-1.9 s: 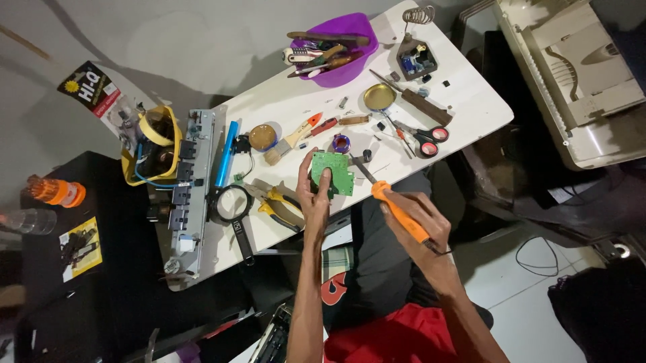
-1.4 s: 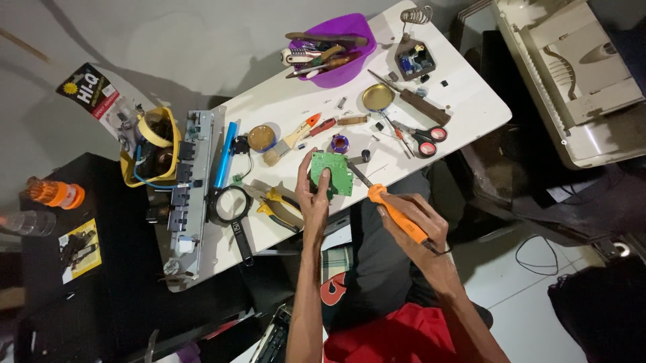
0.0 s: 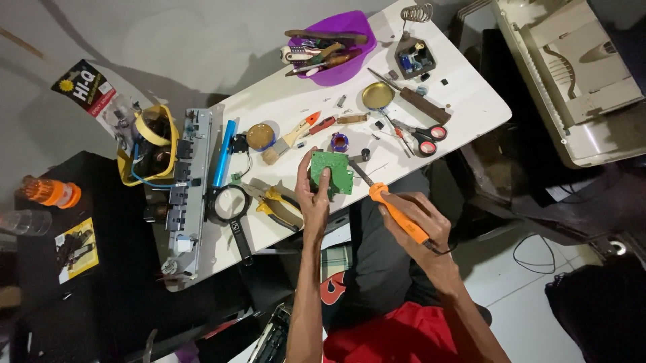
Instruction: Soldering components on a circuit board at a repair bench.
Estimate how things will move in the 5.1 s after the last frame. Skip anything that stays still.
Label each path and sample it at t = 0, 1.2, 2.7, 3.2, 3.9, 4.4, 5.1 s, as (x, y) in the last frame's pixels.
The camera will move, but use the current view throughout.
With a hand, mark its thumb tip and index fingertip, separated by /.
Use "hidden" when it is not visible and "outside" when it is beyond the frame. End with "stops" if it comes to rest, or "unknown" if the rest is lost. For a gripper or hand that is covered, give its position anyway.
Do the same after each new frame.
orange-handled soldering iron: (390, 203) (388, 203) (389, 203) (388, 202) (417, 168) (409, 172) (406, 166)
right hand: (384, 203)/(382, 194) (384, 206)/(378, 194) (379, 207)/(382, 196) (381, 201)/(381, 194) (428, 172)/(432, 166) (417, 182)/(422, 174) (408, 174)/(413, 162)

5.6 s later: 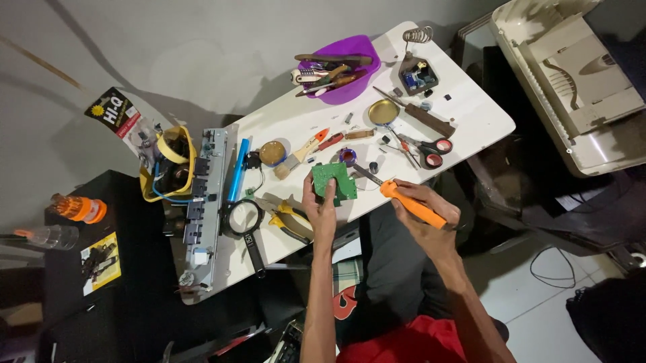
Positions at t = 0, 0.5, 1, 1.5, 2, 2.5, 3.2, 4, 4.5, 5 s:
right hand: (387, 194)/(396, 186) (380, 196)/(390, 188) (377, 197)/(388, 190) (382, 201)/(388, 194) (379, 199)/(387, 191) (382, 201)/(389, 193) (394, 195)/(401, 189) (397, 200)/(404, 189) (392, 206)/(398, 193) (404, 196)/(408, 195)

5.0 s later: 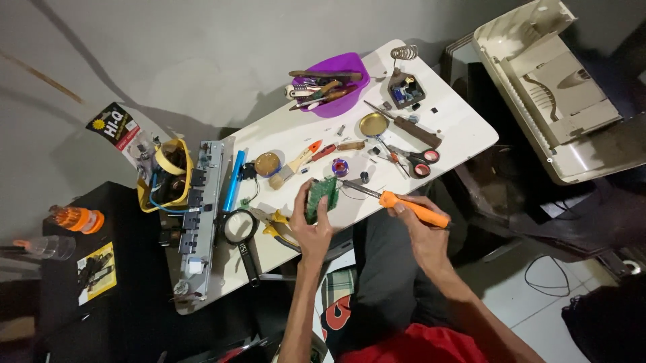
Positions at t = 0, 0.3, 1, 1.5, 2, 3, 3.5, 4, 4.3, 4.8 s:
orange-handled soldering iron: (396, 203) (394, 205) (392, 209) (405, 206) (394, 212) (385, 215) stops
right hand: (392, 204)/(396, 203) (389, 207)/(394, 198) (389, 213)/(395, 203) (407, 207)/(409, 205) (393, 214)/(398, 206) (377, 217)/(383, 210) (377, 218)/(383, 211) (378, 217)/(383, 210) stops

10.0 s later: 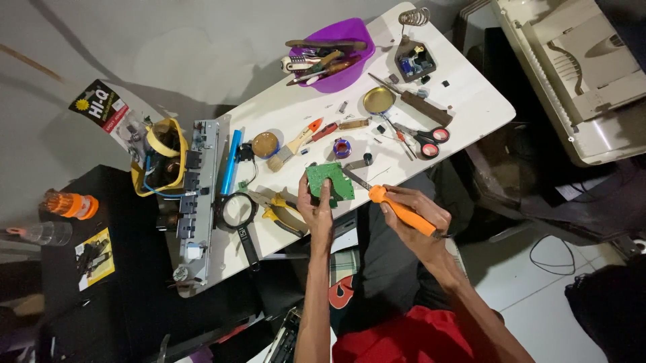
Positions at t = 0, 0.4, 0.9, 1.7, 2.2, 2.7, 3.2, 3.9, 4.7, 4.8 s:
green circuit board: (329, 180) (329, 181) (328, 180) (329, 180) (329, 181) (329, 180) (328, 180) (323, 198) (332, 175) (332, 173)
orange-handled soldering iron: (388, 201) (386, 201) (382, 201) (386, 201) (385, 204) (386, 202) (383, 202) (451, 86) (446, 12) (445, 13)
left hand: (328, 180)/(314, 168) (327, 180)/(314, 167) (325, 180)/(312, 168) (327, 181)/(313, 168) (328, 181)/(314, 168) (327, 180)/(314, 167) (324, 180)/(310, 168) (322, 197)/(311, 182) (334, 168)/(321, 155) (332, 168)/(320, 153)
right hand: (382, 202)/(388, 196) (381, 202)/(385, 196) (375, 205)/(380, 197) (380, 202)/(386, 196) (381, 203)/(385, 198) (379, 205)/(385, 199) (376, 203)/(381, 198) (448, 81)/(451, 87) (429, 6)/(441, 6) (428, 6)/(445, 4)

